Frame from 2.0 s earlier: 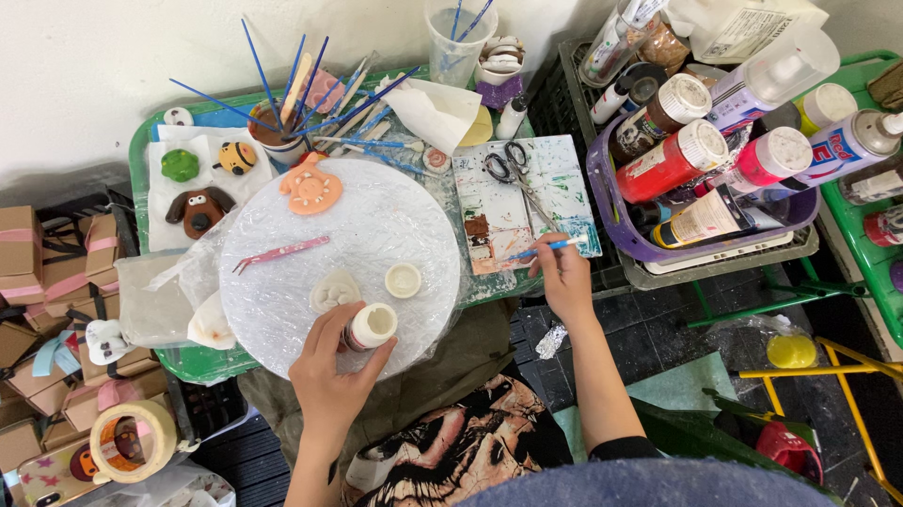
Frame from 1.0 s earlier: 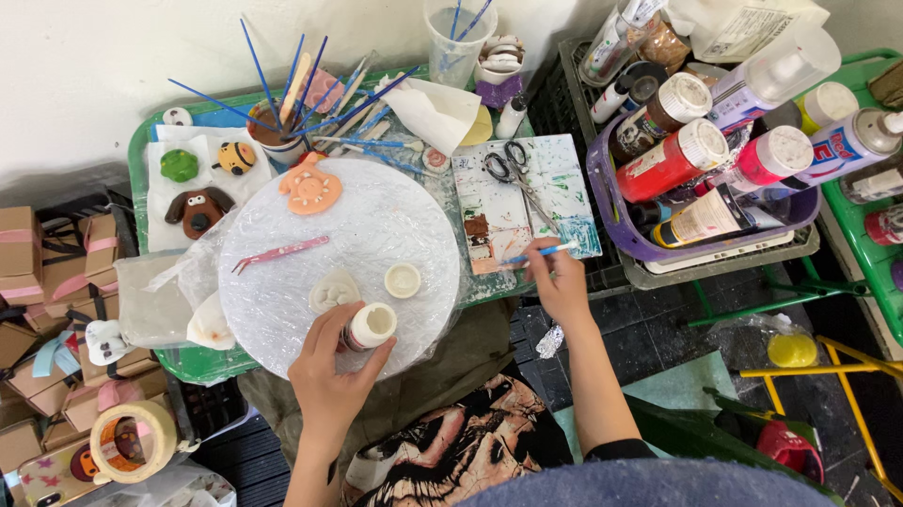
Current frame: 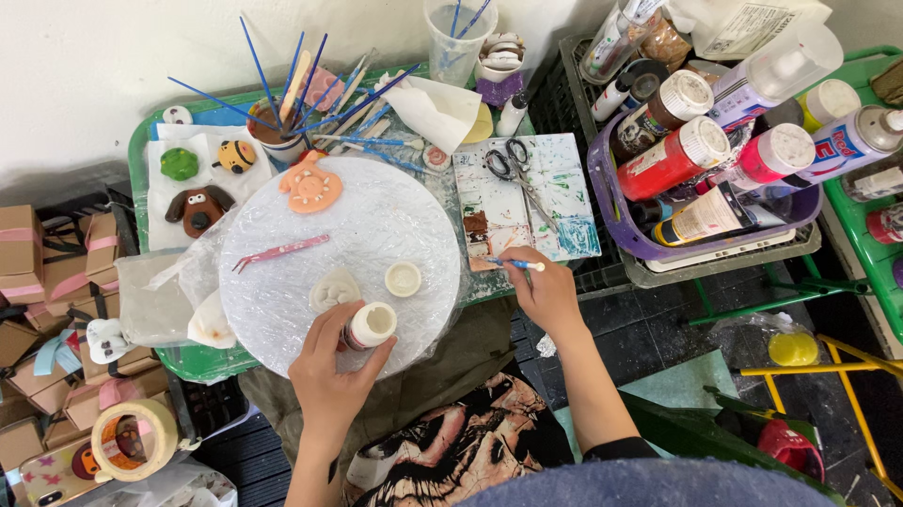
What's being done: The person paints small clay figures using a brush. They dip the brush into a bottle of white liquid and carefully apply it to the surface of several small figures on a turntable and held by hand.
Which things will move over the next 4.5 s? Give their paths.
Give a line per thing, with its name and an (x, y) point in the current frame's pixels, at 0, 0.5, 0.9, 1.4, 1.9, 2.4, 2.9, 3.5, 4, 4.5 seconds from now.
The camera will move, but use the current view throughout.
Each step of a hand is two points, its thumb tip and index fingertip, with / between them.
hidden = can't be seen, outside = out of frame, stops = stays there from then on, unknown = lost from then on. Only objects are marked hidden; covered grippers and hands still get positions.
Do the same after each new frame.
blue-handled paintbrush: (514, 262) (520, 234) (523, 229) (544, 274) (543, 294) (546, 279) (542, 274) (530, 243) (541, 245) (534, 295)
right hand: (508, 261)/(506, 257) (519, 231)/(508, 238) (524, 219)/(515, 229) (527, 270)/(529, 266) (527, 290)/(534, 281) (533, 277)/(537, 268) (528, 274)/(529, 269) (518, 241)/(517, 246) (532, 238)/(528, 245) (520, 285)/(526, 283)

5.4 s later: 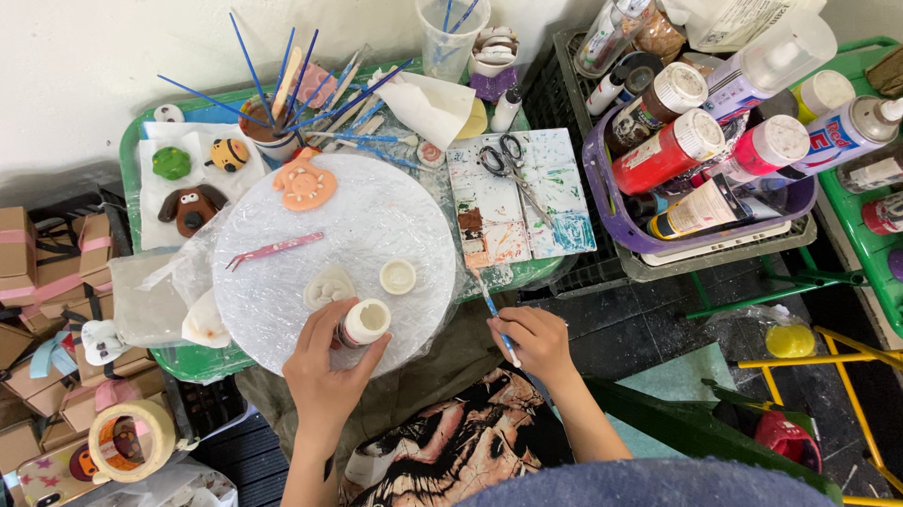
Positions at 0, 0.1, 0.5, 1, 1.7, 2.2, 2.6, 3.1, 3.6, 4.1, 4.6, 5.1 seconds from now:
blue-handled paintbrush: (494, 313) (499, 316) (550, 265) (535, 249) (528, 251) (537, 250) (536, 256) (536, 250) (528, 249) stops
small open white-necked bottle: (361, 324) (361, 323) (361, 323) (363, 323) (363, 323) (362, 323) (362, 324) (362, 323) (358, 326) (320, 336) (360, 330) (356, 328)
left hand: (384, 333)/(351, 303) (384, 333)/(351, 302) (384, 333)/(351, 303) (384, 333)/(352, 301) (385, 333)/(352, 301) (384, 333)/(352, 303) (384, 333)/(352, 303) (383, 334)/(351, 303) (380, 336)/(348, 308) (344, 342)/(319, 314) (382, 341)/(350, 307) (381, 339)/(349, 306)
right hand: (491, 321)/(501, 326) (496, 322)/(506, 325) (538, 264)/(535, 262) (528, 247)/(525, 247) (519, 250)/(518, 250) (528, 246)/(525, 248) (532, 251)/(526, 250) (526, 248)/(523, 249) (516, 248)/(513, 249) (525, 244)/(518, 250) stops

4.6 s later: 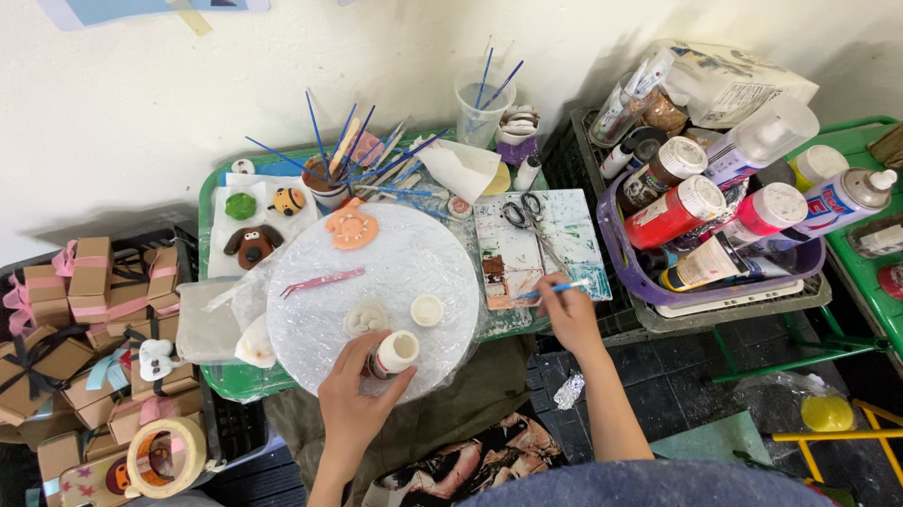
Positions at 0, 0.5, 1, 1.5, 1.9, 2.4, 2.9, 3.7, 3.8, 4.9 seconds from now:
blue-handled paintbrush: (550, 289) (548, 289) (566, 296) (562, 293) (556, 294) (537, 333) (524, 344) (548, 326) (558, 328) (537, 277)
right hand: (546, 285)/(541, 289) (546, 284)/(542, 290) (559, 291)/(557, 293) (550, 288)/(549, 289) (544, 292)/(544, 291) (521, 327)/(525, 321) (521, 351)/(523, 346) (544, 321)/(544, 322) (552, 320)/(553, 321) (531, 276)/(527, 281)

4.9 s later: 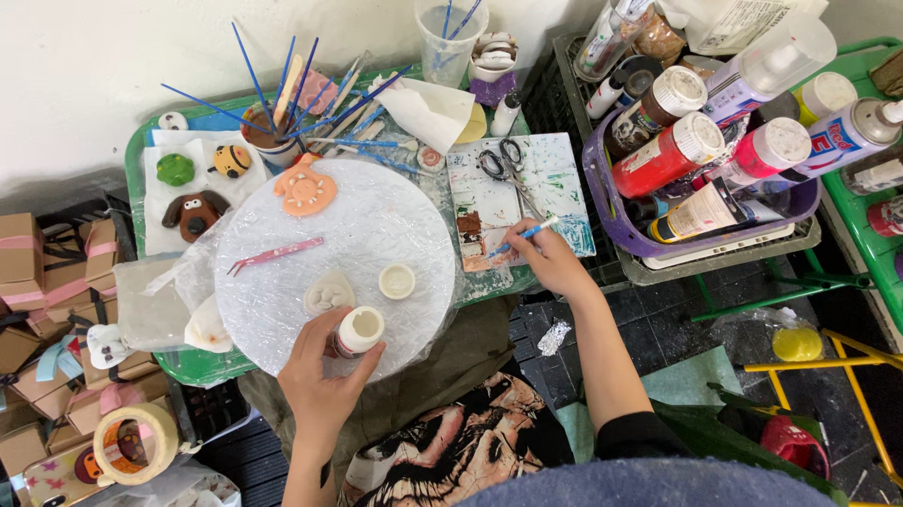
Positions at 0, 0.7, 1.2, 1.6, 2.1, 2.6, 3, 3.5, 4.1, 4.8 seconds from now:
blue-handled paintbrush: (519, 238) (527, 232) (543, 283) (520, 301) (530, 297) (530, 282) (527, 265) (524, 256) (537, 271) (517, 306)
right hand: (513, 238)/(508, 243) (520, 230)/(514, 236) (531, 280)/(534, 275) (516, 299)/(523, 298) (519, 291)/(526, 285) (519, 275)/(522, 272) (519, 261)/(522, 257) (516, 253)/(518, 252) (520, 270)/(522, 264) (524, 320)/(525, 308)

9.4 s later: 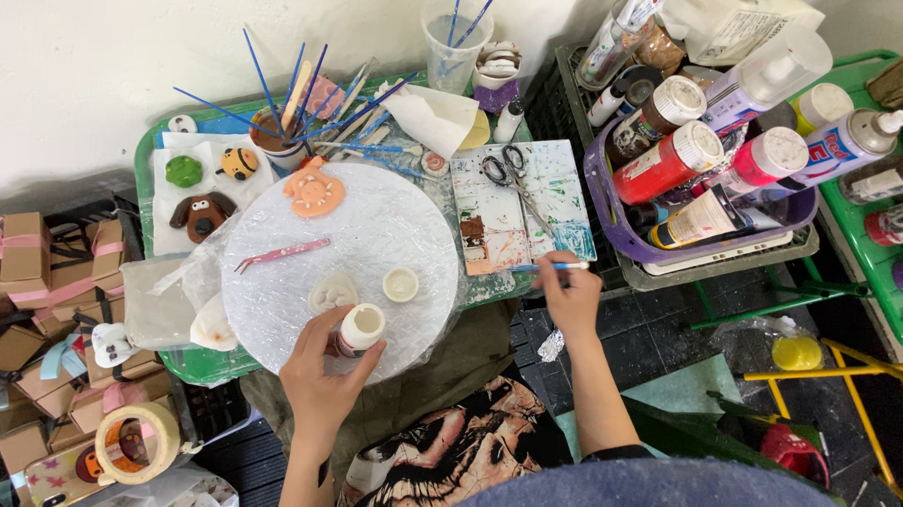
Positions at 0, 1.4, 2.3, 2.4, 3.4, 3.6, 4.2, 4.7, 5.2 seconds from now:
blue-handled paintbrush: (546, 266) (552, 289) (532, 303) (528, 305) (530, 302) (536, 305) (496, 318) (543, 302) (532, 302)
right hand: (544, 260)/(542, 261) (539, 282)/(542, 279) (529, 299)/(532, 298) (527, 300)/(529, 300) (534, 301)/(531, 302) (535, 299)/(532, 297) (495, 324)/(499, 322) (535, 297)/(534, 293) (528, 301)/(529, 297)

